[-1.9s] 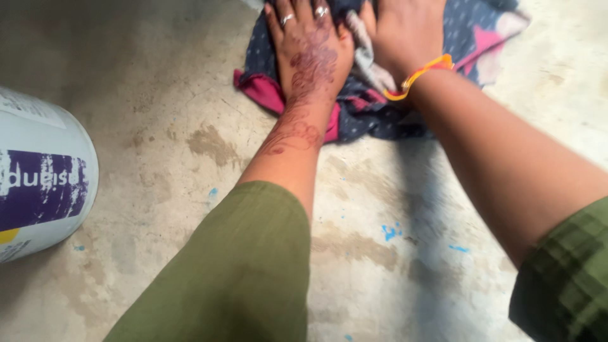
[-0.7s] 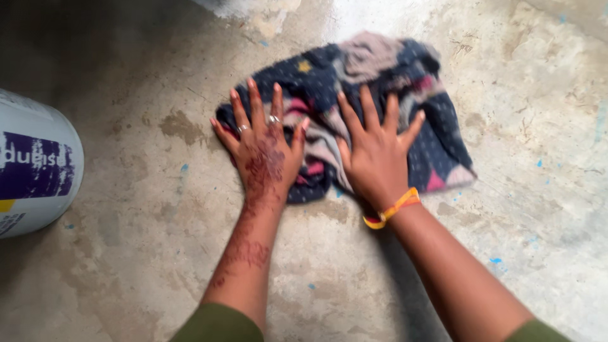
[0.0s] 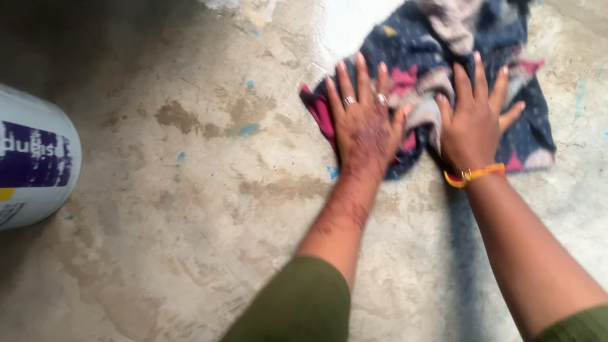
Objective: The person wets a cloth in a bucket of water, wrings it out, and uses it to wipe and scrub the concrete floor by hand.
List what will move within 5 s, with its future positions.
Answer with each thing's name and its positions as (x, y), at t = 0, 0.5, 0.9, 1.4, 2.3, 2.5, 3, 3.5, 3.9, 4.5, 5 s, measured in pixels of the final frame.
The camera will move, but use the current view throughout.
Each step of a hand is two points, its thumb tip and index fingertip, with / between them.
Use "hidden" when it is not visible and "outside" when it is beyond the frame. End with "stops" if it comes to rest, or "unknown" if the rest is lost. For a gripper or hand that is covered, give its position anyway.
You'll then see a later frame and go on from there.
navy and pink star-patterned cloth: (437, 95) (286, 149) (324, 148) (430, 152) (383, 143) (325, 162) (368, 95) (605, 201) outside outside outside
left hand: (406, 105)/(378, 61) (243, 154)/(211, 118) (302, 155)/(259, 120) (399, 170)/(381, 124) (349, 165)/(322, 123) (302, 183)/(272, 141) (339, 102)/(304, 58) (564, 219)/(566, 166) outside outside outside
right hand: (434, 98)/(452, 69) (279, 182)/(290, 140) (339, 178)/(344, 147) (425, 163)/(453, 133) (376, 162)/(390, 128) (320, 199)/(325, 167) (386, 105)/(405, 68) (600, 239)/outside outside unknown

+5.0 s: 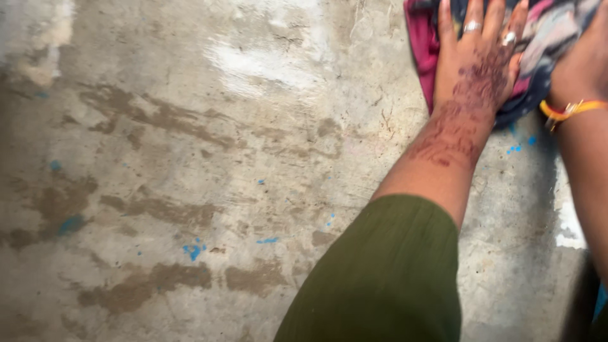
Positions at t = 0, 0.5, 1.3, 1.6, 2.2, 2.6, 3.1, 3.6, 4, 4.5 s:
navy and pink star-patterned cloth: (527, 48) (520, 104) (553, 81) (542, 95) (503, 88) (497, 86) (460, 64) (206, 65) (148, 167) (278, 116)
left hand: (518, 58)/outside (490, 134)/(500, 76) (539, 111)/(563, 52) (519, 128)/(540, 63) (491, 123)/(503, 57) (491, 122)/(501, 56) (462, 87)/(476, 20) (130, 87)/(99, 24) (77, 205)/(28, 172) (254, 122)/(195, 63)
right hand: (571, 46)/(599, 13) (537, 110)/(596, 84) (518, 55)/(552, 48) (530, 56)/(563, 49) (523, 44)/(539, 49) (500, 44)/(518, 48) (397, 5)/(419, 5) (186, 28)/outside (131, 200)/(128, 138) (299, 104)/(315, 60)

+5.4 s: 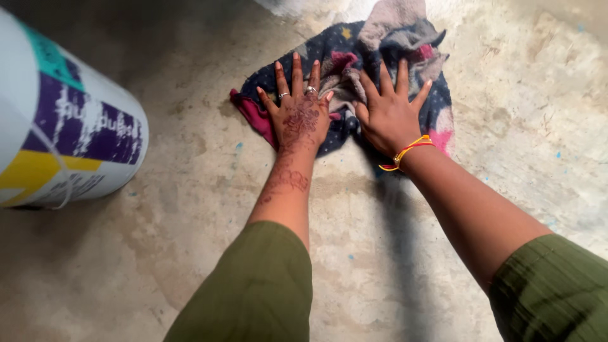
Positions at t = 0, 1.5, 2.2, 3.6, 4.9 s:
navy and pink star-patterned cloth: (351, 85) (335, 79) (317, 66) (301, 55) outside
left hand: (329, 93)/(315, 58) (291, 107)/(260, 83) (279, 105)/(248, 79) (259, 78)/(231, 46) (232, 13)/outside
right hand: (356, 105)/(362, 72) (304, 95)/(300, 58) (280, 72)/(276, 40) (287, 74)/(288, 47) (246, 1)/outside

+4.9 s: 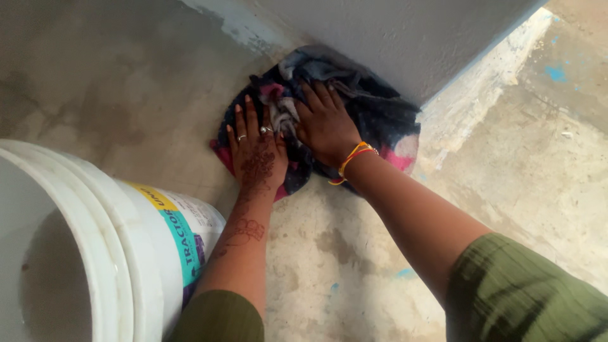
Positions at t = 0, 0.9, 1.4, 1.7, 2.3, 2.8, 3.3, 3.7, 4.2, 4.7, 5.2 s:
navy and pink star-patterned cloth: (313, 119) (196, 137) (218, 137) (315, 133) (337, 88) (301, 50) (302, 54) (319, 94) (305, 65) (299, 86) (318, 89)
left hand: (281, 135)/(265, 105) (140, 164)/(125, 128) (184, 154)/(150, 125) (288, 149)/(252, 122) (313, 102)/(285, 78) (283, 52)/(256, 36) (279, 58)/(255, 41) (304, 122)/(276, 99) (286, 73)/(260, 42) (280, 100)/(257, 71) (304, 107)/(283, 77)
right hand: (298, 129)/(295, 100) (173, 150)/(169, 121) (219, 144)/(205, 114) (314, 141)/(309, 110) (340, 87)/(337, 54) (296, 38)/(287, 14) (291, 48)/(278, 10) (325, 104)/(318, 68) (298, 55)/(288, 36) (301, 88)/(293, 63) (316, 89)/(309, 70)

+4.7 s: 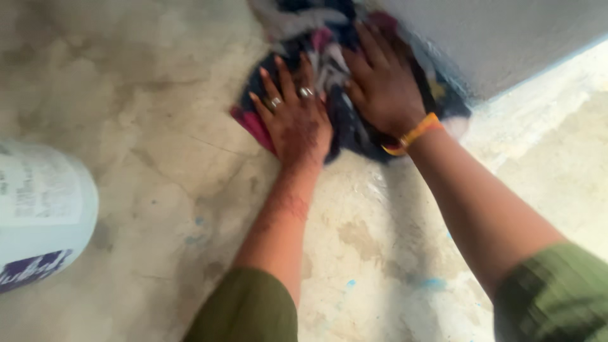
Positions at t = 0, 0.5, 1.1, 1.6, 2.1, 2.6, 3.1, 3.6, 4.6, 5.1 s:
navy and pink star-patterned cloth: (347, 81) (370, 90) (413, 144) (500, 142) (517, 97) (411, 162) (360, 86) (354, 41) (362, 101) (356, 71)
left hand: (320, 92)/(301, 53) (348, 107)/(330, 67) (396, 160)/(381, 119) (490, 168)/(481, 122) (505, 128)/(506, 83) (373, 175)/(363, 129) (342, 92)/(310, 54) (331, 30)/outside (331, 115)/(309, 75) (325, 58)/(306, 35)
right hand: (348, 84)/(346, 51) (367, 89)/(363, 64) (427, 154)/(425, 125) (523, 141)/(543, 101) (537, 67)/(575, 9) (421, 168)/(434, 126) (367, 79)/(367, 37) (349, 17)/(348, 6) (359, 106)/(361, 65) (352, 47)/(358, 44)

